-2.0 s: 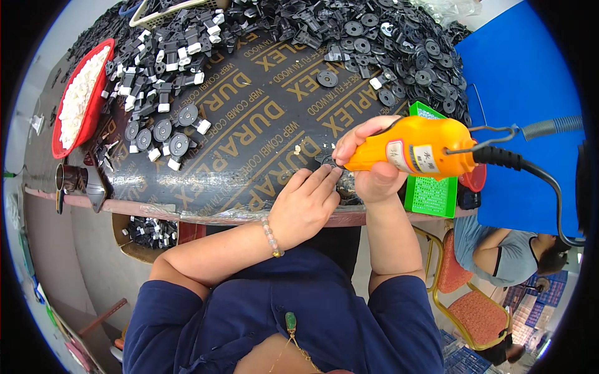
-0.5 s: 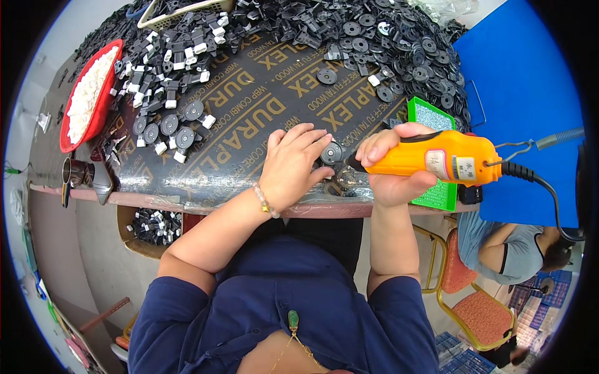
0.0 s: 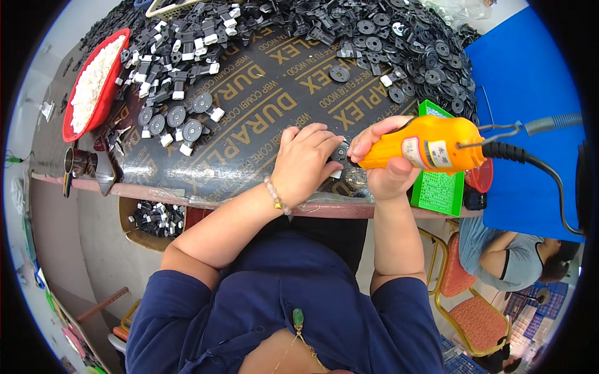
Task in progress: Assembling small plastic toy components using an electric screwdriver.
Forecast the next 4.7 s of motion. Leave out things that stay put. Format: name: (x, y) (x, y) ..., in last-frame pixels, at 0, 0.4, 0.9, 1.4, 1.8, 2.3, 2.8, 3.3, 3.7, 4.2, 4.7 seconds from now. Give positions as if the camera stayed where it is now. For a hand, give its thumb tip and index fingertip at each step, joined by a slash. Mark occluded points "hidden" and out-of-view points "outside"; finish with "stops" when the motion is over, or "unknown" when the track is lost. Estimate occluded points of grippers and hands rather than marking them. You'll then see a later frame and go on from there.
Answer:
orange electric screwdriver: (419, 147) (475, 184) (490, 209) (501, 218) (506, 202) (497, 177) (499, 183) (500, 214) (488, 194) (435, 110) (430, 110)
black wheel assembly with white tip: (341, 154) (312, 144) hidden hidden hidden hidden hidden hidden hidden hidden hidden
black bracket with white tip: hidden (405, 137) (405, 137) (405, 137) (331, 138) (323, 142) (323, 142) (323, 142) (323, 149) (320, 151) (317, 154)
black plastic disc: (340, 73) (340, 73) (340, 73) (340, 73) (340, 73) (339, 74) (337, 77) (319, 133) (326, 138) stops
left hand: (336, 168)/(340, 141) (302, 154)/(301, 128) (285, 95)/(273, 65) (402, 143)/(404, 124) (327, 146)/(333, 122) (343, 82)/(343, 67) (342, 92)/(347, 69) (322, 149)/(326, 121) (328, 151)/(330, 126) (327, 153)/(331, 126) (328, 155)/(333, 120)
right hand: (405, 170)/(378, 124) (493, 225)/(460, 136) (501, 237)/(486, 177) (508, 244)/(501, 189) (512, 216)/(503, 176) (498, 182)/(487, 155) (501, 190)/(492, 160) (505, 243)/(500, 183) (495, 227)/(479, 160) (439, 131)/(393, 80) (439, 129)/(395, 80)

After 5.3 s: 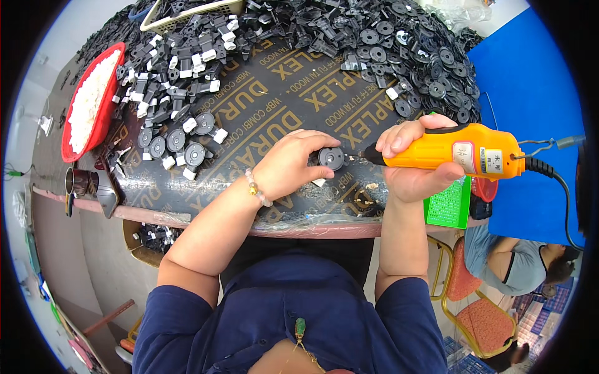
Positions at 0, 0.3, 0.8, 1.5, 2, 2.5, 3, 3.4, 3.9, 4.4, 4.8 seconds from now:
orange electric screwdriver: (447, 151) (450, 154) (449, 155) (450, 157) (440, 151) (422, 134) (508, 183) (502, 192) (511, 223) (445, 160) (437, 165)
black bracket with white tip: (323, 175) (323, 177) (323, 175) (323, 174) (326, 177) (327, 176) (336, 184) (344, 189) stops
black plastic disc: (331, 158) (331, 162) (331, 159) (330, 158) (333, 161) (334, 160) (340, 170) (348, 175) (350, 177) stops
left hand: (330, 176)/(338, 144) (329, 176)/(339, 145) (328, 177)/(338, 145) (328, 178)/(336, 146) (331, 178)/(335, 149) (333, 177)/(334, 149) (340, 187)/(340, 155) (347, 197)/(350, 160) (347, 194)/(349, 160) (348, 192)/(349, 163) (349, 192)/(348, 165)
right hand: (468, 185)/(425, 113) (471, 188)/(429, 116) (469, 190)/(427, 118) (467, 191)/(427, 119) (452, 177)/(408, 115) (402, 160)/(374, 116) (508, 190)/(494, 155) (504, 193)/(495, 171) (514, 239)/(506, 181) (449, 186)/(409, 128) (429, 188)/(400, 137)

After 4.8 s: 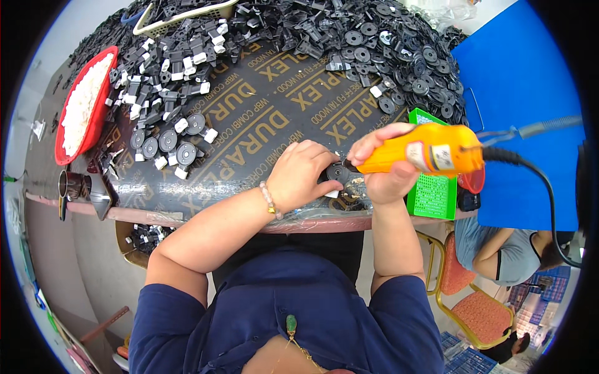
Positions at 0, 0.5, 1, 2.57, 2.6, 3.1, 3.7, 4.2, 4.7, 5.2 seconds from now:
orange electric screwdriver: (418, 152) (473, 168) (490, 188) (414, 156) (416, 152) (493, 172) stops
black bracket with white tip: (333, 187) (330, 183) (332, 181) (337, 182) (335, 183) (179, 170) hidden hidden hidden hidden
black plastic disc: (339, 173) (333, 168) (333, 165) (340, 167) (340, 168) (165, 164) hidden hidden hidden hidden
bunch of black wheel assemblies: (170, 143) (170, 143) (170, 143) (170, 143) (170, 143) (170, 143) (174, 167) (130, 213) hidden hidden
left hand: (337, 187)/(335, 161) (333, 184)/(331, 158) (332, 181)/(335, 152) (335, 180)/(337, 156) (335, 182)/(336, 157) (175, 164)/(162, 148) (152, 159)/(154, 152) (106, 223)/(115, 188) (126, 247)/(123, 238) (162, 141)/(148, 117)
right hand: (411, 174)/(383, 129) (478, 190)/(449, 134) (492, 186)/(484, 169) (402, 177)/(376, 136) (414, 176)/(379, 132) (372, 244)/(490, 187) (186, 196)/(164, 151) (157, 229)/(134, 214) (145, 254)/(131, 251) (174, 127)/(167, 103)

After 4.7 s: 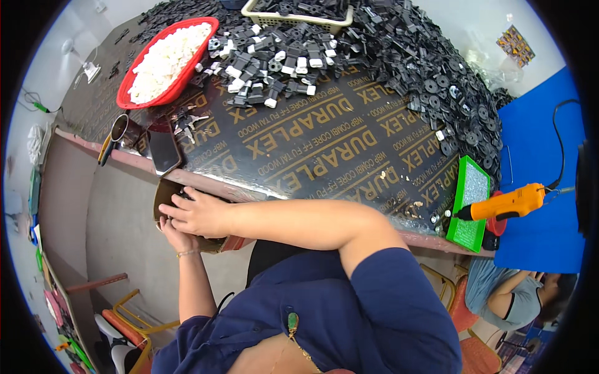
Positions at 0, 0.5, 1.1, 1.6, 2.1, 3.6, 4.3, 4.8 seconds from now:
black bracket with white tip: hidden hidden (349, 157) (385, 161) (382, 142) (403, 156) (387, 151) (387, 139)
left hand: (165, 217)/(162, 207) (249, 124)/(241, 96) (310, 139)/(313, 135) (396, 173)/(400, 156) (382, 147)/(382, 139) (399, 153)/(407, 141) (391, 135)/(402, 139) (387, 130)/(393, 124)
right hand: (192, 228)/(177, 221) (261, 115)/(260, 91) (416, 129)/(421, 108) (465, 152)/(472, 136) (464, 237)/(464, 231) (435, 174)/(441, 157) (401, 144)/(402, 124) (404, 135)/(407, 117)

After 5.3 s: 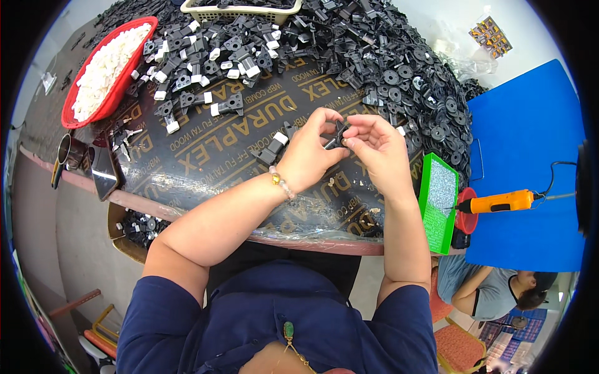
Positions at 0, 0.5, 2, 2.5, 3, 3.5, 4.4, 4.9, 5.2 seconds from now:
black bracket with white tip: (337, 134) (342, 146) (332, 141) (332, 141) (337, 119) stops
black bracket with white tip: hidden hidden hidden hidden (293, 125) (326, 131) (345, 156) (341, 149) (337, 140)
black plastic disc: hidden hidden (341, 130) (338, 129) (340, 108) stops
black plastic disc: hidden hidden hidden hidden hidden hidden hidden (395, 148) (374, 156)
left hand: (346, 153)/(339, 121) (348, 152)/(341, 130) (326, 124)/(336, 116) (326, 127)/(336, 113) (293, 129)/(299, 117) (345, 140)/(339, 119) (340, 143)/(350, 142) (334, 135)/(343, 134) (328, 126)/(338, 123)
right hand: (351, 138)/(352, 117) (403, 128)/(404, 120) (342, 145)/(344, 114) (345, 144)/(336, 112) (361, 110)/(364, 90) (381, 139)/(401, 110) (417, 146)/(418, 133) (392, 152)/(394, 136) (391, 148)/(391, 139)

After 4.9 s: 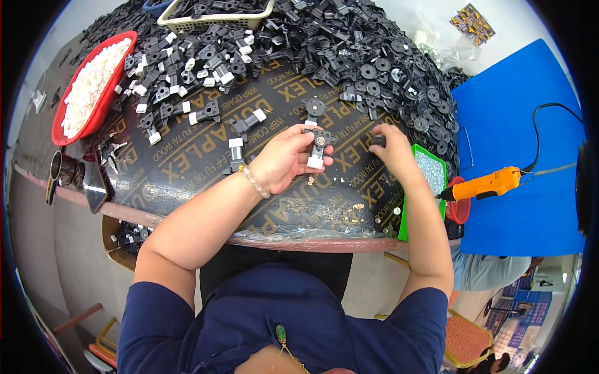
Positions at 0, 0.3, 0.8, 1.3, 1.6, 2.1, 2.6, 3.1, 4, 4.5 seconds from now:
black bracket with white tip: (319, 147) (314, 137) (313, 136) (314, 135) (314, 136) (314, 136) (316, 147) (314, 144) (336, 120) (338, 121)
black bracket with white tip: (249, 122) (249, 122) (249, 122) (249, 122) (249, 122) (249, 122) (249, 122) (249, 122) (261, 113) (317, 139)
black plastic disc: (378, 141) (356, 152) (354, 150) (372, 141) (369, 142) (360, 138) (321, 133) (319, 130) (339, 109) (341, 111)
left hand: (310, 133)/(320, 132) (304, 124)/(315, 121) (304, 123)/(313, 120) (305, 123)/(314, 120) (306, 124)/(315, 121) (306, 124)/(317, 120) (308, 129)/(321, 125) (307, 124)/(322, 121) (260, 121)/(260, 109) (308, 146)/(320, 125)
right hand: (375, 146)/(377, 130) (373, 142)/(372, 133) (351, 156)/(356, 141) (373, 135)/(369, 129) (370, 150)/(366, 132) (360, 152)/(356, 128) (327, 149)/(321, 118) (327, 147)/(319, 116) (346, 118)/(344, 94) (381, 223)/(384, 219)

